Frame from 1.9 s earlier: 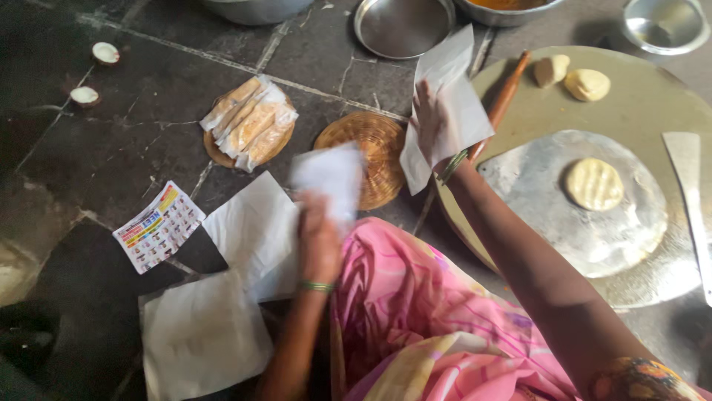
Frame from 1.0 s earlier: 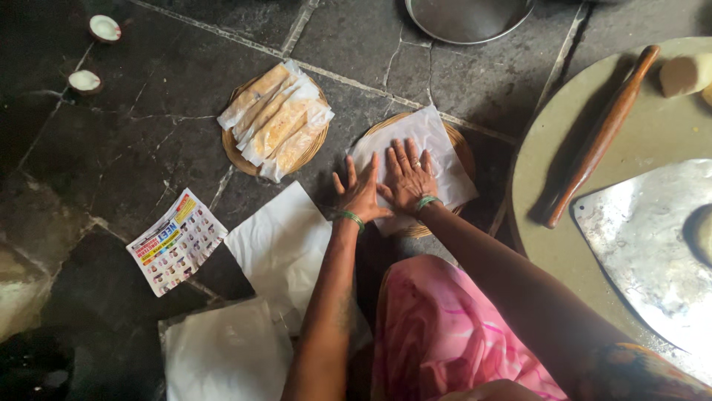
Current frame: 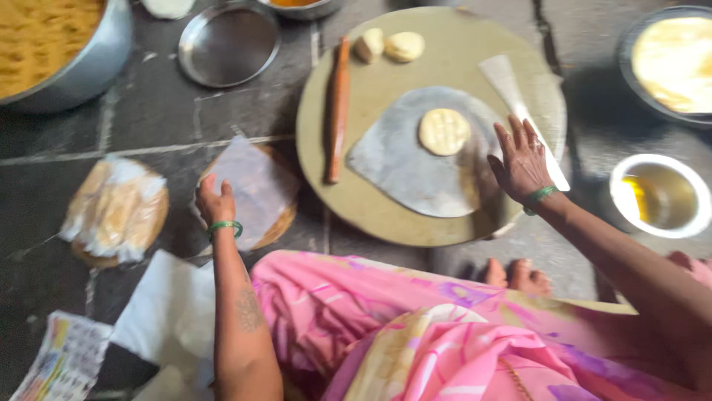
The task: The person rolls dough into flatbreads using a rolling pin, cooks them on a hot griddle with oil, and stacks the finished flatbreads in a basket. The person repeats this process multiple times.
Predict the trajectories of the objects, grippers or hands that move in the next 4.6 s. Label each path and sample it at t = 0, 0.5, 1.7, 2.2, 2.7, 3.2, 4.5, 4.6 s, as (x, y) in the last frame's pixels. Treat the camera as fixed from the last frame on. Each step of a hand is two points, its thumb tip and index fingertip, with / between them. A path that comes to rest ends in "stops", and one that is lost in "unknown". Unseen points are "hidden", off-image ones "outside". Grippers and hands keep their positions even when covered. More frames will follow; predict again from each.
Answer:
translucent white paper sheet: (247, 192) (227, 203) stops
wooden rolling pin: (338, 110) (313, 114) (416, 138) (415, 142) (408, 121) (417, 168) (407, 206) (407, 208)
teardrop-shaped metal sheet: (432, 151) (432, 151) (432, 151) (432, 151) (432, 151) (432, 151) (408, 163) (418, 165)
pale raw dough disc: (444, 131) (444, 131) (444, 131) (444, 131) (444, 131) (444, 131) (398, 165) (407, 167)
left hand: (232, 181)/(217, 174) (321, 146)/(295, 128) (397, 149)/(390, 115) (388, 162)/(373, 119) (381, 94)/(365, 63) (392, 191)/(378, 154) (372, 219)/(374, 196) (370, 222)/(373, 199)
right hand: (489, 159)/(496, 124) (427, 143)/(445, 103) (442, 144)/(446, 104) (438, 160)/(446, 121) (439, 102)/(445, 72) (446, 198)/(449, 156) (409, 104)/(416, 98) (417, 108)/(425, 110)

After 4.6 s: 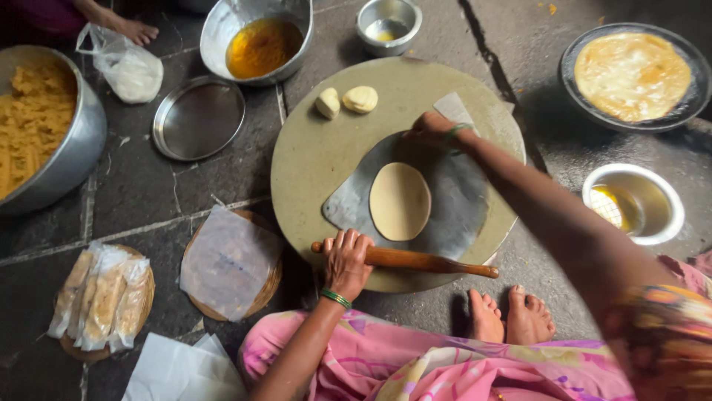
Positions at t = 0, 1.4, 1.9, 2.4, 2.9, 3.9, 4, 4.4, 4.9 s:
wooden rolling pin: (404, 260) (418, 227) (380, 165) (399, 233) (408, 196) (375, 151) (377, 151) (430, 200) (413, 209)
left hand: (370, 267)/(371, 246) (375, 244)/(385, 213) (352, 141)/(325, 110) (359, 249)/(361, 220) (364, 214)/(361, 187) (342, 135)/(319, 109) (344, 136)/(316, 109) (420, 261)/(397, 214) (366, 238)/(368, 212)
right hand: (403, 144)/(412, 144) (462, 228)/(441, 197) (405, 144)/(421, 110) (456, 230)/(435, 200) (454, 208)/(451, 175) (391, 122)/(394, 88) (395, 117)/(399, 82) (472, 210)/(465, 170) (480, 199)/(480, 166)

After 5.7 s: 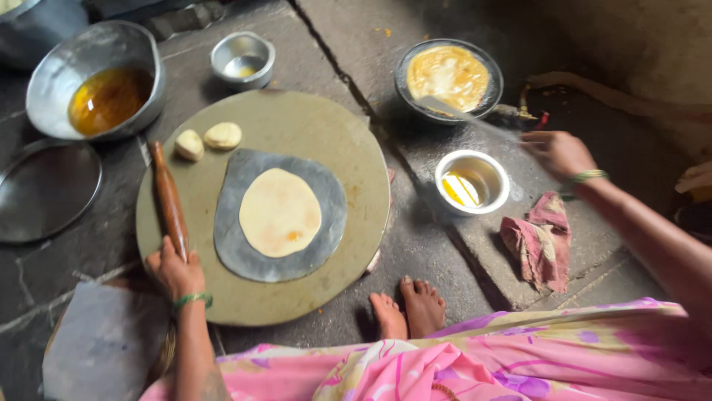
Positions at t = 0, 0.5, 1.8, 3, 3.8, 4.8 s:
wooden rolling pin: (170, 208) (176, 208) (184, 199) (193, 191) (243, 207) (299, 180)
long metal spatula: (478, 123) (545, 119) (490, 87) (369, 147) (356, 152) (356, 152)
golden cooked flatbread: (447, 78) (447, 78) (462, 57) (419, 95) stops
left hand: (194, 253)/(166, 238) (182, 251)/(166, 246) (196, 256)/(169, 264) (209, 233)/(177, 221) (244, 245)/(224, 240) (264, 148)/(250, 134)
right hand: (521, 148)/(520, 141) (590, 141)/(590, 136) (493, 105)/(493, 99) (370, 164)/(368, 156) (378, 201)/(391, 210) (331, 165)/(343, 133)

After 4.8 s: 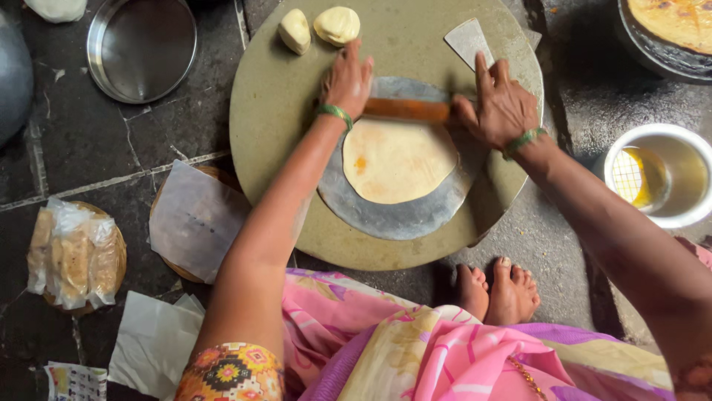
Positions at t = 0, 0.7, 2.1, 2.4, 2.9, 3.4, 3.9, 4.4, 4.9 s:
wooden rolling pin: (409, 110) (407, 174) (393, 193) (413, 181) (413, 101) (396, 112) (399, 199) (399, 235) (405, 165)
teardrop-shaped metal sheet: (403, 159) (403, 159) (403, 159) (403, 159) (403, 159) (403, 159) (403, 159) (438, 161) (411, 177)
pale raw dough disc: (400, 156) (400, 156) (400, 156) (400, 156) (400, 156) (400, 156) (400, 156) (430, 164) (410, 164)
left hand: (375, 59)/(361, 36) (349, 169)/(356, 132) (340, 221)/(341, 198) (351, 199)/(361, 177) (381, 69)/(374, 65) (357, 63)/(345, 62) (344, 220)/(348, 188) (359, 228)/(359, 214) (376, 179)/(363, 150)
right hand: (458, 103)/(486, 58) (458, 206)/(451, 173) (469, 199)/(447, 171) (487, 191)/(473, 164) (461, 123)/(459, 88) (439, 104)/(459, 62) (450, 174)/(445, 137) (458, 87)/(473, 95) (467, 189)/(460, 146)

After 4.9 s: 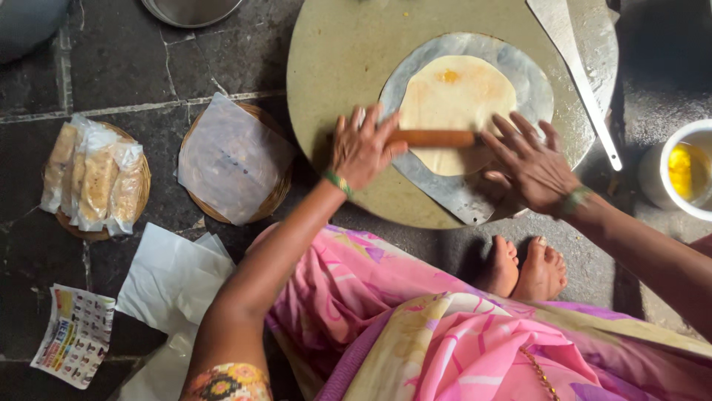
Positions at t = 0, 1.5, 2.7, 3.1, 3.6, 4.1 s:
wooden rolling pin: (434, 138) (447, 170) (310, 45) (313, 58) (319, 58) (319, 58)
long metal spatula: (576, 76) (576, 76) (560, 66) outside outside (697, 76)
left hand: (404, 146)/(395, 114) (415, 175)/(409, 143) (309, 84)/(292, 68) (307, 99)/(274, 78) (249, 90)/(221, 79) (231, 113)/(211, 109)
right hand: (494, 170)/(495, 125) (502, 191)/(506, 149) (574, 100)/(581, 84) outside outside (638, 105)/(652, 91)

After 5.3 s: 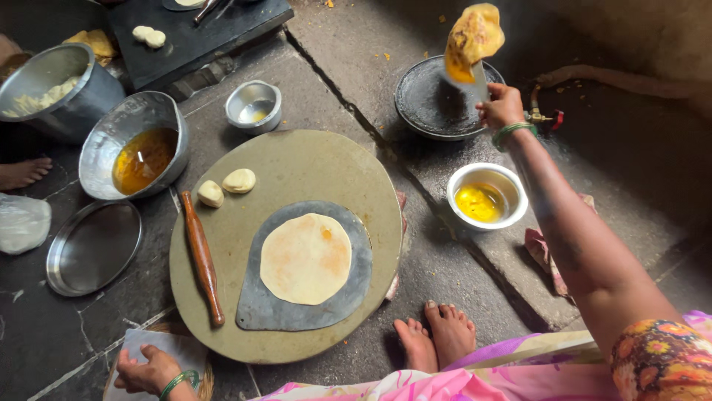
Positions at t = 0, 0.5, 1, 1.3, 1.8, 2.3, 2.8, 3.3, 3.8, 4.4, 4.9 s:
long metal spatula: (481, 82) (484, 112) (478, 146) (477, 129) (448, 113) (492, 117) (472, 100) (343, 146) (231, 286) (204, 258) hidden
golden cooked flatbread: (473, 40) (442, 95) (442, 95) (446, 94) (426, 93) (417, 94) (424, 103) (299, 177) (194, 309) (184, 347) (184, 347)
left hand: (144, 346)/(124, 349) (143, 345)/(127, 354) (146, 344)/(136, 350) (132, 361)/(122, 362) (126, 364)/(118, 363) (129, 377)/(124, 371) (108, 383)/(127, 393) outside outside outside (202, 381)/(188, 391)
right hand: (488, 108)/(481, 90) (486, 160)/(486, 141) (475, 171)/(471, 157) (470, 153)/(470, 139) (461, 150)/(463, 131) (523, 140)/(518, 129) (496, 110)/(490, 99) (385, 135)/(377, 132) (264, 273)/(260, 269) (276, 250)/(251, 251) (360, 185)/(346, 171)

